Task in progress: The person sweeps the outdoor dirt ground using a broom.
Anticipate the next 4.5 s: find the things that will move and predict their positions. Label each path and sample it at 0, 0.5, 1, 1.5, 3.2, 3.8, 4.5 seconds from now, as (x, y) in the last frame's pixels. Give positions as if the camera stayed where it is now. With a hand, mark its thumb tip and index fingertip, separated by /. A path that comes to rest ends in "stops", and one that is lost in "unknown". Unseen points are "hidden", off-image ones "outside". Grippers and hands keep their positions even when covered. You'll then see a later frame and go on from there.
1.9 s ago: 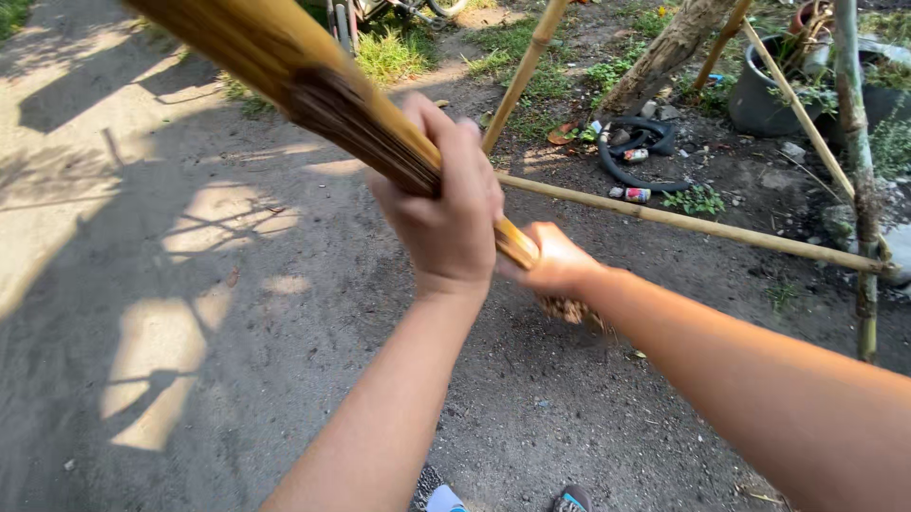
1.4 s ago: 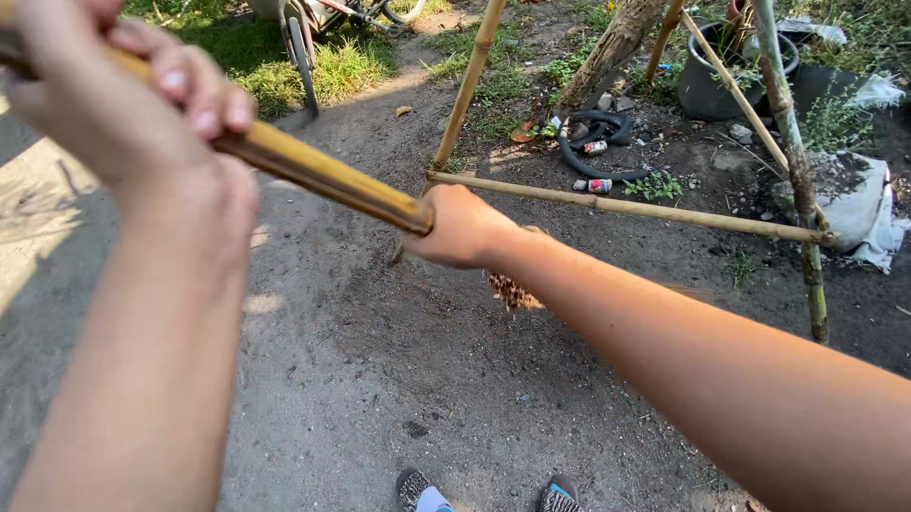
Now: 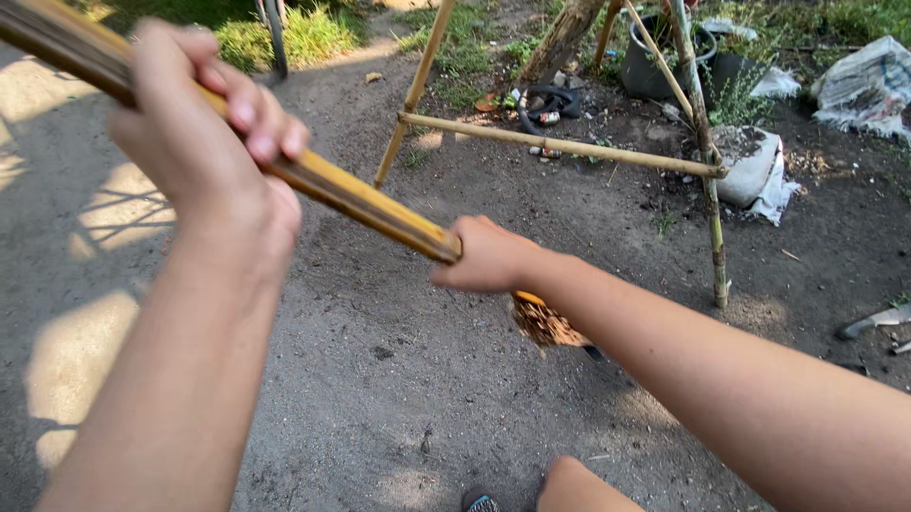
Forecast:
bamboo-handled stick broom: (373, 210) (518, 374) (533, 390) (580, 338) (813, 86) outside outside
left hand: (199, 37)/(199, 99) (500, 266)/(487, 297) (442, 262)/(464, 340) (465, 184)/(457, 236) outside outside outside
right hand: (441, 279)/(453, 268) (542, 430)/(553, 417) (515, 422)/(525, 397) (599, 390)/(597, 367) (744, 159)/(762, 156) outside/(905, 206) outside

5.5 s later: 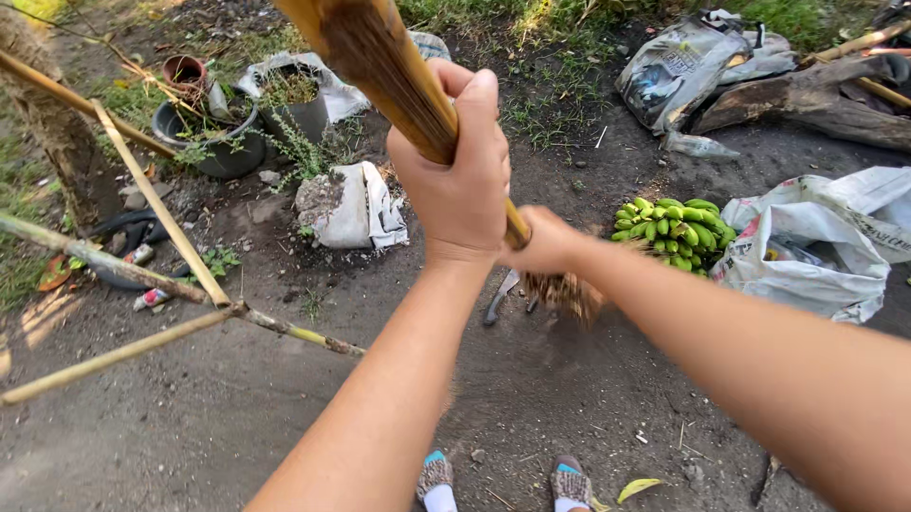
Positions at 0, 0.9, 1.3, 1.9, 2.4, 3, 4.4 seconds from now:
bamboo-handled stick broom: (505, 218) (471, 315) (382, 293) outside outside outside hidden
left hand: (477, 77)/(470, 110) (416, 228)/(420, 252) (108, 159)/(174, 204) outside outside unknown
right hand: (497, 258)/(508, 248) (518, 372)/(527, 353) (433, 332)/(441, 306) outside/(439, 474) outside outside outside

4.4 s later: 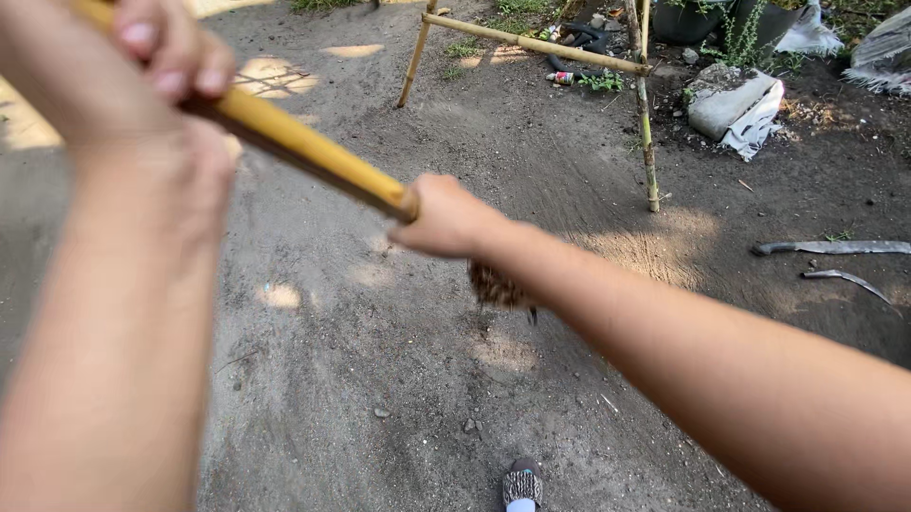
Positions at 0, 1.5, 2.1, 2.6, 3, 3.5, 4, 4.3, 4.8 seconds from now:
bamboo-handled stick broom: (335, 168) (178, 240) (237, 270) (315, 289) (185, 203) (171, 301) (336, 369) (222, 370) (365, 470)
left hand: outside/(116, 19) outside (54, 170)/(86, 209) (215, 170)/(224, 208) outside outside (194, 294)/(199, 324) outside (246, 425)/(242, 469)
right hand: (395, 236)/(412, 235) (288, 297)/(307, 285) (321, 322)/(344, 304) (358, 341)/(378, 333) (245, 263)/(283, 248) (249, 347)/(276, 329) (370, 395)/(390, 378) (319, 386)/(339, 348) (420, 499)/(440, 477)

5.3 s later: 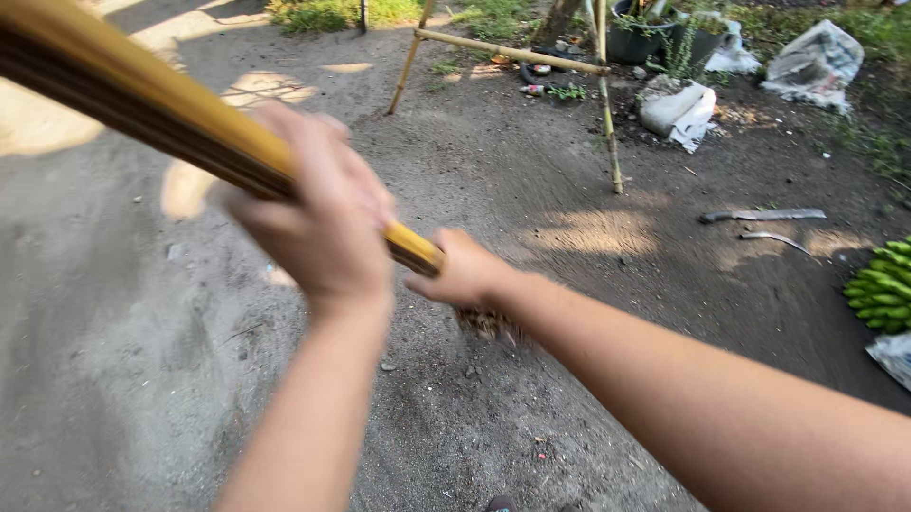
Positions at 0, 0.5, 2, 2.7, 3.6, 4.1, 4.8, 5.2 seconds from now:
bamboo-handled stick broom: (399, 245) (510, 193) outside outside outside outside outside outside
left hand: (295, 111)/(338, 160) outside/(427, 36) outside outside outside outside outside outside
right hand: (405, 284)/(426, 266) (521, 265)/(542, 255) (893, 313)/(897, 317) outside outside outside outside outside

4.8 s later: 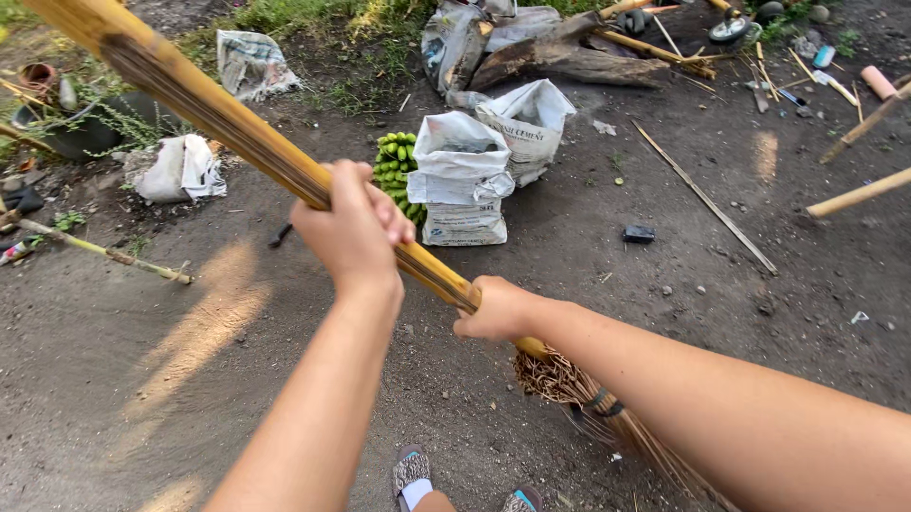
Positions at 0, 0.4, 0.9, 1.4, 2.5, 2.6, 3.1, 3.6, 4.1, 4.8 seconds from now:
bamboo-handled stick broom: (430, 273) (380, 149) (429, 175) (420, 47) (509, 85) (492, 29) outside outside outside outside
left hand: (358, 162)/(363, 183) outside/(298, 35) (370, 58)/(378, 76) outside/(452, 4) outside outside outside outside outside outside
right hand: (455, 332)/(474, 326) (416, 211)/(437, 197) (467, 246)/(483, 243) (472, 150)/(481, 146) (521, 156)/(529, 159) (512, 110)/(519, 112) (584, 125)/(589, 123) (538, 5)/(545, 3) (567, 74)/(571, 74) (637, 61)/(642, 64)

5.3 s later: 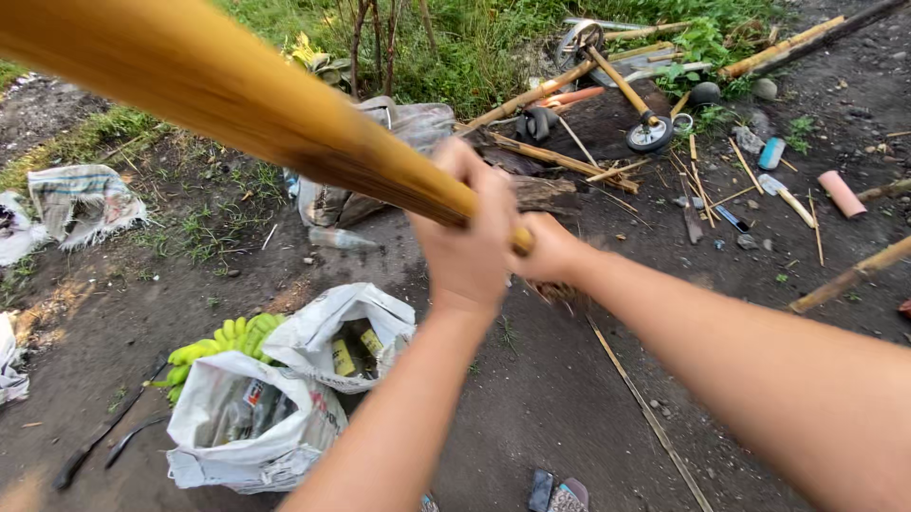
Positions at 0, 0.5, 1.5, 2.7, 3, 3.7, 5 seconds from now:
bamboo-handled stick broom: (413, 185) (310, 163) (174, 121) (379, 107) (451, 91) (727, 156) (530, 210)
left hand: (498, 165)/(483, 193) (112, 5)/(130, 55) outside outside (459, 45)/(457, 60) (825, 139)/(815, 150) (486, 43)/(493, 83)
right hand: (498, 261)/(502, 250) (372, 224)/(384, 222) (247, 179)/(263, 168) (405, 160)/(418, 158) (496, 213)/(508, 211) (721, 308)/(732, 308) (530, 259)/(550, 260)

